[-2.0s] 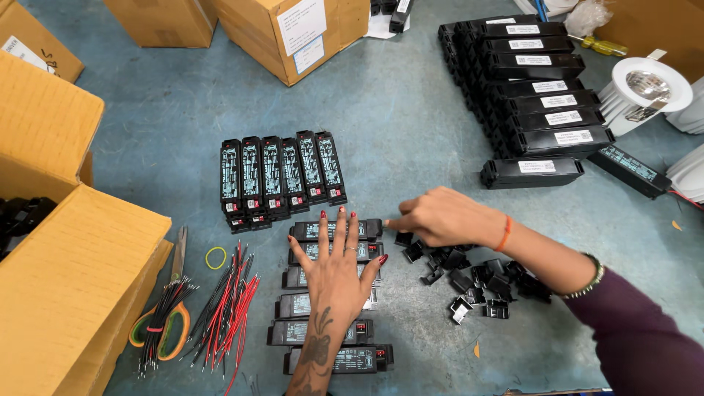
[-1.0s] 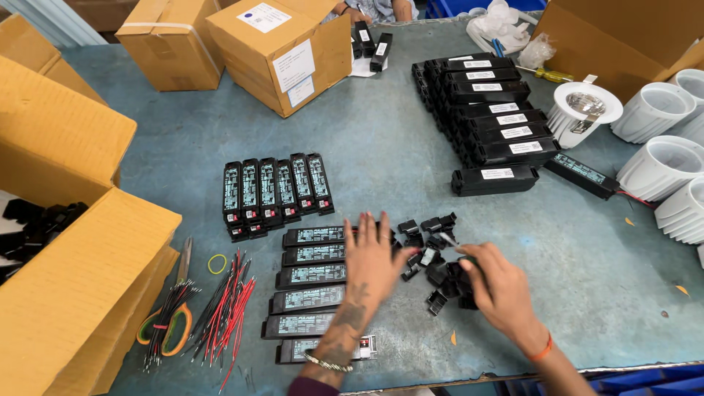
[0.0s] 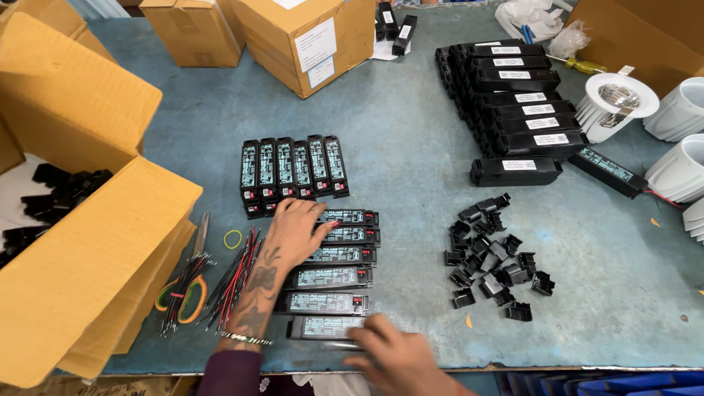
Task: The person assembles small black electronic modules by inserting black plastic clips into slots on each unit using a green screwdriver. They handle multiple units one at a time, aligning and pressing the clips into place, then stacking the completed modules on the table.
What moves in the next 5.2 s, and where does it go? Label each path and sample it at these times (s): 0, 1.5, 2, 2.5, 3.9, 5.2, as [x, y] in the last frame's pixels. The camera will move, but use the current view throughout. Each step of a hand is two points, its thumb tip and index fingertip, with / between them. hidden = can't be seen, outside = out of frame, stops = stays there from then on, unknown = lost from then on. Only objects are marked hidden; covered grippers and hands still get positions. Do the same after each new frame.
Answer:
green screwdriver: hidden [413, 268] [386, 232] [411, 261] hidden hidden
black electronic module: [339, 218] [301, 279] [293, 302] [297, 290] stops
black electronic module: [339, 235] [326, 275] [315, 288] [315, 278] stops
black electronic module: [333, 255] [346, 278] [334, 279] [334, 270] stops
black electronic module: [328, 278] [368, 278] [354, 267] stops
black electronic module: [323, 303] [389, 281] [369, 259] [364, 243] stops
black electronic module: [328, 328] [399, 253] [366, 231] [379, 232] [376, 229] [375, 227]
left hand: [333, 224]/[325, 202] [313, 303]/[279, 269] [325, 324]/[272, 300] [378, 233]/[382, 212] [396, 231]/[381, 211] [387, 235]/[367, 200]
right hand: [351, 361]/[354, 332] [394, 284]/[402, 244] [373, 250]/[368, 217] [391, 281]/[403, 235] [425, 255]/[416, 253] [416, 271]/[398, 265]

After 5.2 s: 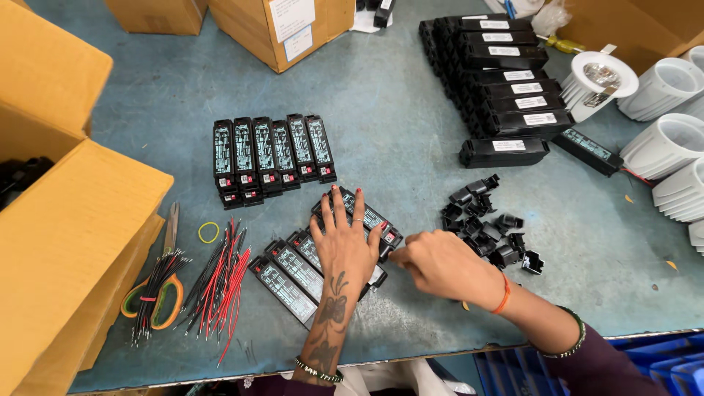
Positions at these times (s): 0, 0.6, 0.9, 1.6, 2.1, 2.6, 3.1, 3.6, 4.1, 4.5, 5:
green screwdriver: hidden [407, 292] [398, 285] [402, 287] [374, 309] [375, 295] [371, 306] [367, 319] [364, 302] [366, 312] [369, 326]
left hand: [379, 226]/[357, 189] [369, 246]/[345, 204] [367, 244]/[343, 204] [364, 246]/[342, 205] [355, 272]/[334, 230] [357, 268]/[336, 227] [353, 270]/[335, 230] [338, 274]/[313, 237] [347, 267]/[310, 232] [347, 263]/[312, 228] [337, 268]/[304, 235]
right hand: [412, 264]/[393, 259] [421, 305]/[403, 290] [415, 302]/[395, 285] [422, 297]/[400, 282] [398, 323]/[378, 307] [398, 315]/[373, 294] [395, 301]/[373, 292] [393, 331]/[369, 313] [387, 316]/[364, 299] [385, 305]/[362, 295] [398, 338]/[376, 321]

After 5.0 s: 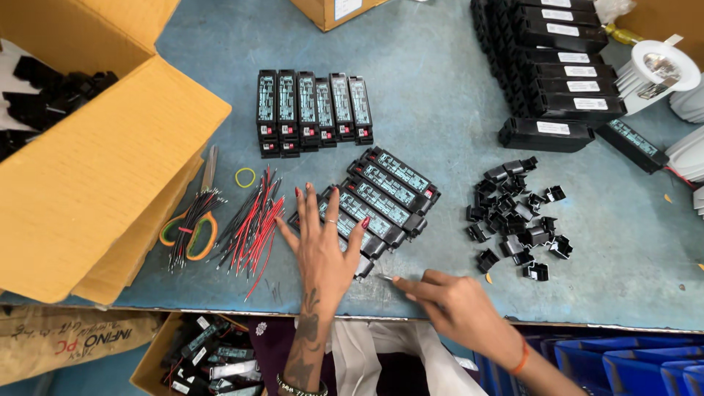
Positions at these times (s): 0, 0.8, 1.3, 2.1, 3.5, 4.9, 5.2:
green screwdriver: [393, 280] [443, 259] [475, 246] [600, 229] stops
left hand: [362, 226]/[333, 190] [364, 224]/[333, 189] [358, 221]/[331, 189] [404, 185]/[413, 162] [385, 197]/[387, 168] [393, 205]/[390, 166] [392, 205]/[389, 165]
right hand: [417, 298]/[396, 280] [400, 286]/[373, 270] [491, 257]/[485, 238] [410, 247]/[404, 214] [380, 265]/[375, 252] [423, 255]/[425, 245] [430, 242]/[445, 213]

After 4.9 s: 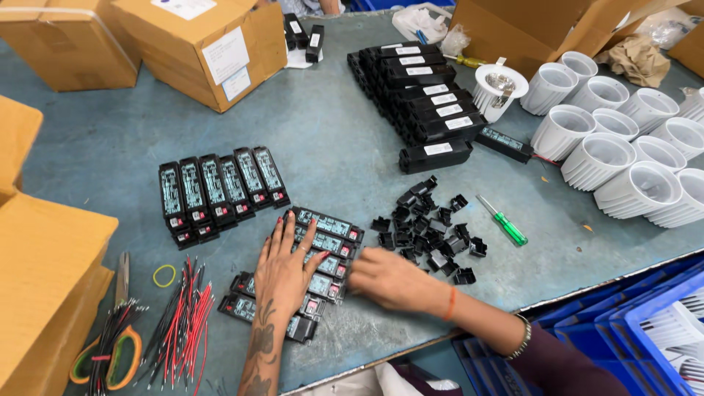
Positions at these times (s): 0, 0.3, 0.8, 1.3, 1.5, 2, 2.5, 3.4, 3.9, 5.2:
green screwdriver: [504, 222] [504, 222] [504, 222] [504, 222] [504, 222] [504, 222] [504, 222] [508, 212] [550, 195] [358, 214]
pile of black plastic clips: [429, 231] [429, 231] [452, 205] [444, 207] [451, 212] stops
left hand: [324, 254]/[312, 218] [323, 254]/[311, 218] [325, 255]/[310, 222] [308, 253]/[299, 220] [285, 258]/[280, 228] [248, 292]/[244, 264] [286, 279]/[271, 245] [340, 246]/[338, 214] [339, 245]/[339, 227] [340, 225]/[336, 212]
right hand: [359, 294]/[358, 284] [362, 279]/[369, 248] [405, 229]/[400, 205] [421, 252]/[409, 224] [379, 295]/[362, 279] [315, 358]/[285, 338] [322, 344]/[308, 331] [517, 220]/[524, 213] [541, 202]/[549, 188] [372, 186]/[385, 217]

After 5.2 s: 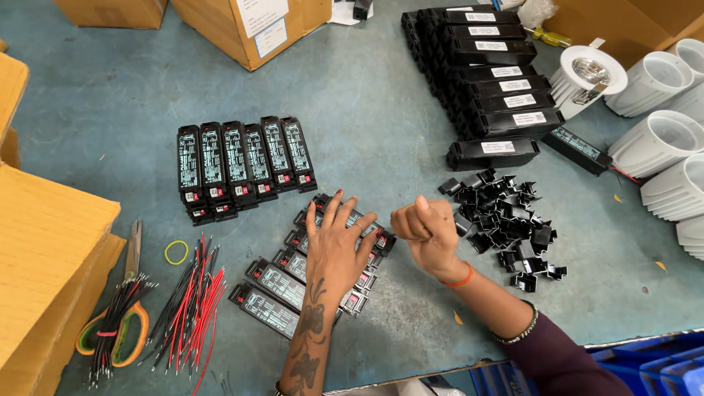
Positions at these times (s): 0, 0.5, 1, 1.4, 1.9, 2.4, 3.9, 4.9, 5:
green screwdriver: [400, 229] [392, 232] [402, 225] [399, 228] [404, 228] [409, 244] [389, 258] [381, 278] [381, 281]
left hand: [375, 232]/[373, 216] [377, 232]/[373, 215] [379, 229]/[374, 214] [378, 231]/[374, 215] [379, 232]/[374, 216] [370, 225]/[365, 203] [362, 250]/[345, 220] [360, 255]/[345, 221] [361, 256]/[345, 222]
right hand: [423, 199]/[432, 235] [414, 201]/[424, 237] [429, 190]/[432, 230] [424, 193]/[430, 232] [428, 189]/[433, 229] [448, 207]/[444, 251] [427, 222]/[426, 266] [413, 258]/[419, 296] [420, 255]/[420, 296]

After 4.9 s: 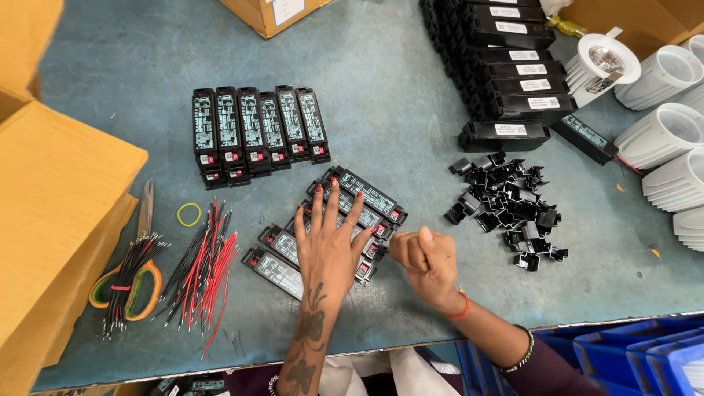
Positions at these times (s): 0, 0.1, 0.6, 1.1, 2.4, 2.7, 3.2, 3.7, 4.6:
green screwdriver: [394, 249] [394, 252] [389, 264] [386, 268] [349, 283] [351, 282] [352, 283] [358, 292] [342, 300]
left hand: [372, 228]/[359, 193] [373, 229]/[360, 194] [364, 244]/[345, 209] [364, 244]/[345, 209] [335, 255]/[316, 219] [337, 253]/[316, 220] [336, 254]/[316, 220] [319, 254]/[302, 223] [318, 261]/[302, 233]
right hand: [428, 229]/[430, 268] [436, 228]/[431, 268] [428, 235]/[426, 277] [422, 249]/[424, 289] [394, 257]/[392, 298] [396, 252]/[392, 295] [393, 254]/[391, 295] [405, 267]/[399, 311] [383, 268]/[385, 311]

